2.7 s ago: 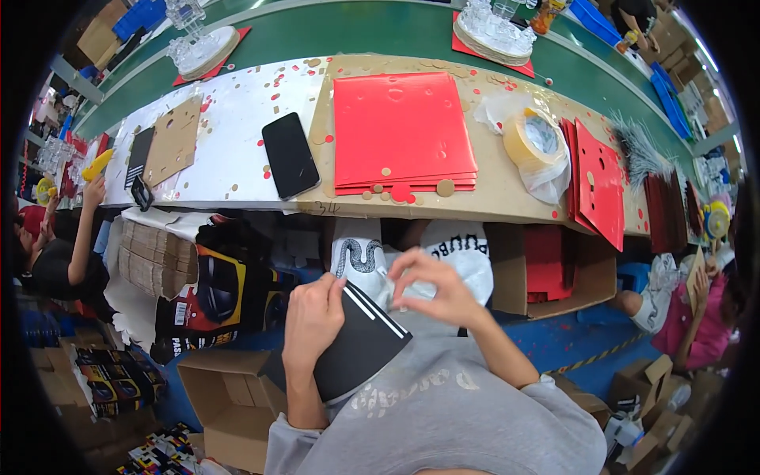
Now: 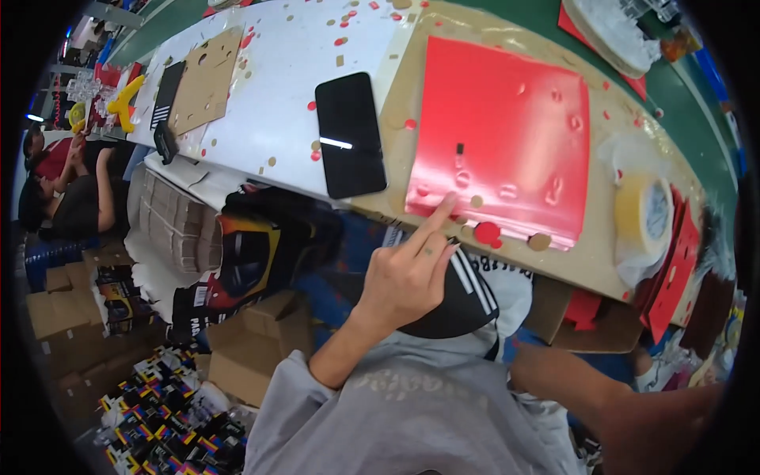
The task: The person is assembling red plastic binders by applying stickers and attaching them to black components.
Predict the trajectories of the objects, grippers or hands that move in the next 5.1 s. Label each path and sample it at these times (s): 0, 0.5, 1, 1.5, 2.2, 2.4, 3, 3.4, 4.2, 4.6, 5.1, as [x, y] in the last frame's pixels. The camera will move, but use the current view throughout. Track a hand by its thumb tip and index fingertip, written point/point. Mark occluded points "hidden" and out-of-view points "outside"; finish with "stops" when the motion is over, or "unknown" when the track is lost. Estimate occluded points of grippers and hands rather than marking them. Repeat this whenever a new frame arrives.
black foam sticker sheet with white stripes: [449, 303] [455, 304] [448, 299] [438, 299] [452, 301] [450, 300] [464, 294] [463, 294] [466, 293] [465, 294] [440, 310]
glossy red die-cut sheet: [501, 133] [501, 133] [501, 133] [501, 133] [501, 133] [501, 133] [508, 133] [510, 125] [519, 125] [525, 125] hidden
small black foam sticker: [460, 148] [460, 148] [460, 148] [460, 148] [460, 148] [460, 148] [460, 148] [461, 150] [466, 152] [470, 154] [726, 188]
left hand: [446, 256]/[437, 260] [439, 243]/[432, 249] [422, 238]/[416, 246] [425, 271]/[420, 265] [430, 250]/[428, 255] [435, 246]/[430, 250] [458, 240]/[445, 242] [454, 242]/[443, 243] [458, 242]/[446, 242] [459, 243]/[446, 238] [410, 258]/[418, 249]

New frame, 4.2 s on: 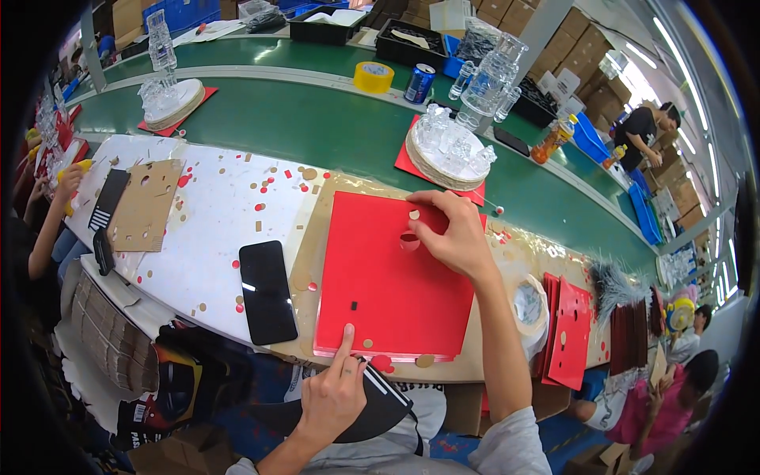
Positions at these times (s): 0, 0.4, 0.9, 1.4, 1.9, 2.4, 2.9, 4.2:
black foam sticker sheet with white stripes: [373, 406] [372, 407] [354, 421] [366, 421] [377, 409] [348, 422] [350, 422] [367, 406]
glossy red die-cut sheet: [395, 275] [400, 275] [600, 247] [562, 340] [574, 337] stops
small black foam sticker: [354, 305] [356, 307] [568, 266] hidden hidden hidden hidden hidden
small black foam sticker: hidden hidden hidden hidden hidden hidden [370, 410] [349, 296]
left hand: [358, 369]/[348, 370] [359, 370]/[348, 367] [321, 385]/[327, 377] [338, 379]/[347, 374] [356, 365]/[356, 365] [343, 364]/[339, 370] [343, 368]/[339, 373] [351, 366]/[343, 370]
right hand: [417, 220]/[420, 199] [416, 235]/[419, 203] [665, 204]/[662, 222] [579, 286]/[577, 299] [432, 392]/[422, 374] [372, 419]/[372, 404] [377, 419]/[372, 409] [354, 296]/[357, 292]

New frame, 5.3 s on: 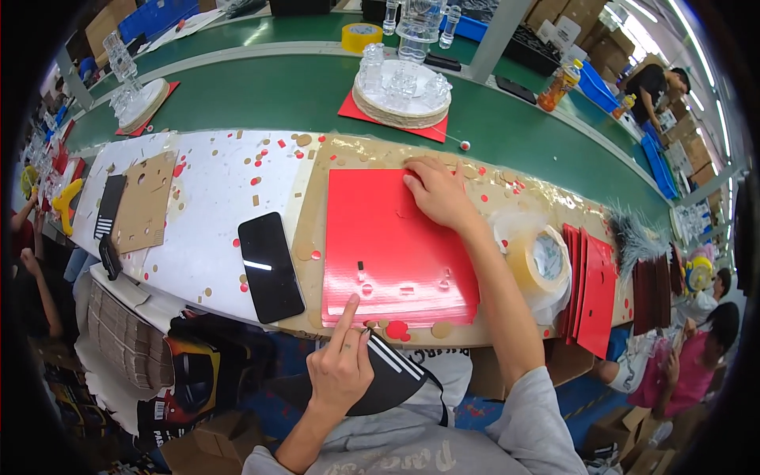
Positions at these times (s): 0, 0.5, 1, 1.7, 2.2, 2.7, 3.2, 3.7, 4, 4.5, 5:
black foam sticker sheet with white stripes: [382, 378] [384, 379] [375, 372] [362, 383] [373, 372] [381, 376] [386, 387] [374, 384] [377, 384] [374, 379] [381, 382]
glossy red die-cut sheet: [398, 241] [401, 232] [390, 241] [615, 258] [586, 295] [597, 294] stops
small black foam sticker: [360, 265] [361, 268] [346, 279] [572, 302] hidden hidden hidden hidden hidden hidden hidden
small black foam sticker: hidden hidden hidden hidden hidden hidden [411, 385] [408, 332] [362, 263] stops
left hand: [358, 336]/[355, 340] [374, 331]/[366, 332] [359, 337]/[349, 349] [332, 356]/[331, 353] [344, 325]/[347, 324] [362, 323]/[355, 332] [385, 328]/[374, 340] [360, 333]/[353, 337] [364, 339]/[354, 331] [360, 337]/[349, 341] [368, 344]/[356, 347]
right hand: [404, 183]/[407, 166] [407, 188]/[418, 148] [405, 168]/[415, 159] [679, 194]/[663, 217] [617, 238]/[614, 243] [415, 380]/[404, 359] [416, 391]/[416, 380] [408, 334]/[415, 321] [366, 265]/[375, 258] [369, 241]/[374, 229] [419, 191]/[422, 156]

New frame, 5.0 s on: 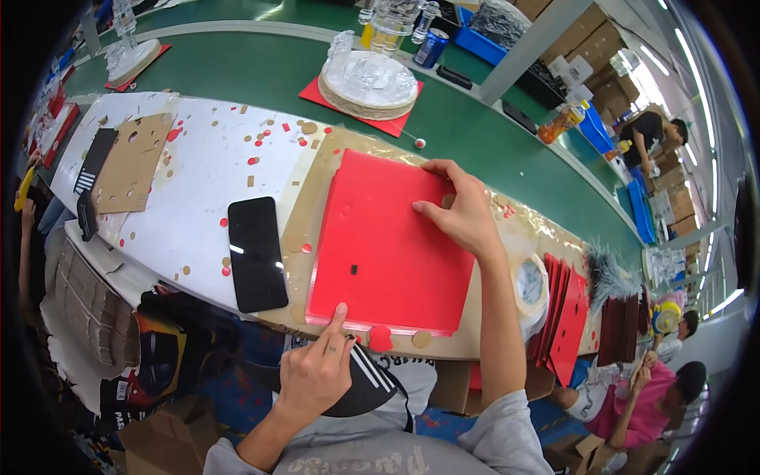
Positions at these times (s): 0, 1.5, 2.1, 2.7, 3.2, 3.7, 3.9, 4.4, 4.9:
black foam sticker sheet with white stripes: [359, 386] [368, 389] [336, 380] [371, 377] [343, 387] [335, 388] [336, 383] [350, 386] [353, 384]
glossy red die-cut sheet: [392, 247] [499, 210] [563, 325] [575, 324] stops
small black foam sticker: [354, 270] [441, 258] [553, 339] hidden hidden hidden hidden hidden hidden
small black foam sticker: hidden hidden hidden hidden hidden [370, 393] [387, 384] [351, 270] [358, 270]
left hand: [349, 346]/[337, 348] [342, 351]/[338, 349] [300, 323]/[293, 338] [350, 321]/[343, 330] [338, 320]/[331, 330] [324, 322]/[321, 329] [317, 326]/[313, 328] [342, 338]/[331, 336] [346, 344]/[333, 345]
right hand: [420, 201]/[430, 168] [562, 170]/[564, 148] [588, 282]/[582, 290] [416, 380]/[404, 359] [379, 392]/[376, 378] [376, 400]/[378, 391] [388, 382]/[397, 372] [356, 271]/[362, 265] [429, 190]/[431, 179]

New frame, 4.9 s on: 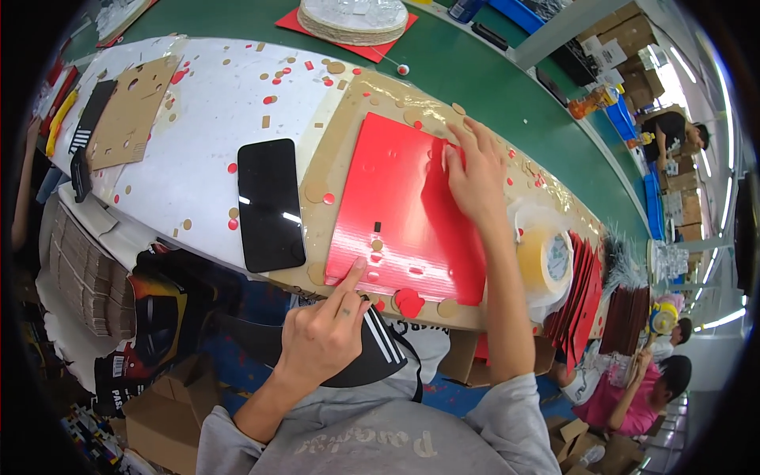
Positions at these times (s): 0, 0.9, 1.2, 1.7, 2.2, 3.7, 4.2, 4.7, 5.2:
black foam sticker sheet with white stripes: [366, 354] [364, 345] [362, 346] [367, 351] [346, 340] [347, 355] [350, 352] [357, 349] [364, 352]
glossy red die-cut sheet: [404, 211] [411, 205] [412, 205] [500, 194] [601, 298] [588, 307] stops
small black foam sticker: [378, 227] [358, 240] [359, 239] [455, 244] [594, 308] hidden hidden hidden hidden
small black foam sticker: hidden hidden hidden hidden hidden hidden hidden [436, 358] [366, 227]
left hand: [361, 310]/[346, 310] [351, 308]/[339, 313] [351, 307]/[339, 311] [348, 325]/[329, 326] [309, 303]/[320, 290] [360, 272]/[345, 286] [350, 269]/[338, 283] [336, 281]/[331, 283] [357, 301]/[343, 304]
right hand: [458, 147]/[460, 135] [452, 156]/[464, 127] [462, 140]/[465, 126] [586, 150]/[585, 159] [640, 250]/[634, 258] [396, 366]/[399, 356] [400, 364]/[398, 348] [434, 356]/[444, 348] [372, 229]/[375, 221]

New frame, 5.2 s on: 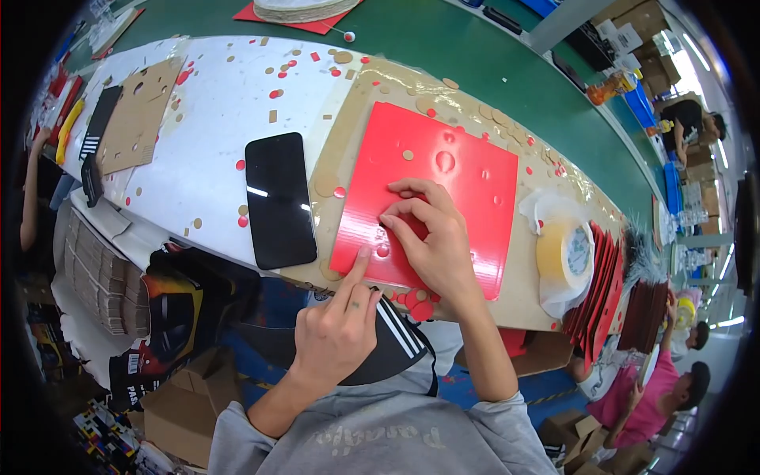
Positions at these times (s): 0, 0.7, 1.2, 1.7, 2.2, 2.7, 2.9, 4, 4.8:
black foam sticker sheet with white stripes: [380, 349] [381, 347] [383, 348] [383, 345] [385, 344] [390, 347] [390, 347] [382, 367] [385, 351]
glossy red die-cut sheet: [427, 196] [427, 196] [426, 203] [436, 196] [444, 194] [447, 200] [448, 199] [631, 293] [625, 315]
small black foam sticker: [382, 220] [382, 217] [386, 221] [385, 221] [382, 223] [387, 225] [386, 224] [627, 303] hidden
left hand: [374, 297]/[359, 299] [367, 296]/[358, 299] [373, 295]/[360, 297] [384, 297]/[370, 300] [381, 290]/[368, 294] [383, 296]/[368, 303] [382, 295]/[369, 301] [358, 316]/[357, 319] [364, 287]/[361, 289]
right hand: [389, 222]/[392, 214] [392, 220]/[394, 213] [461, 142]/[468, 122] [468, 145]/[487, 112] [468, 158]/[484, 110] [489, 145]/[496, 118] [493, 136]/[495, 119] [673, 236]/[663, 250] [408, 358]/[402, 332]

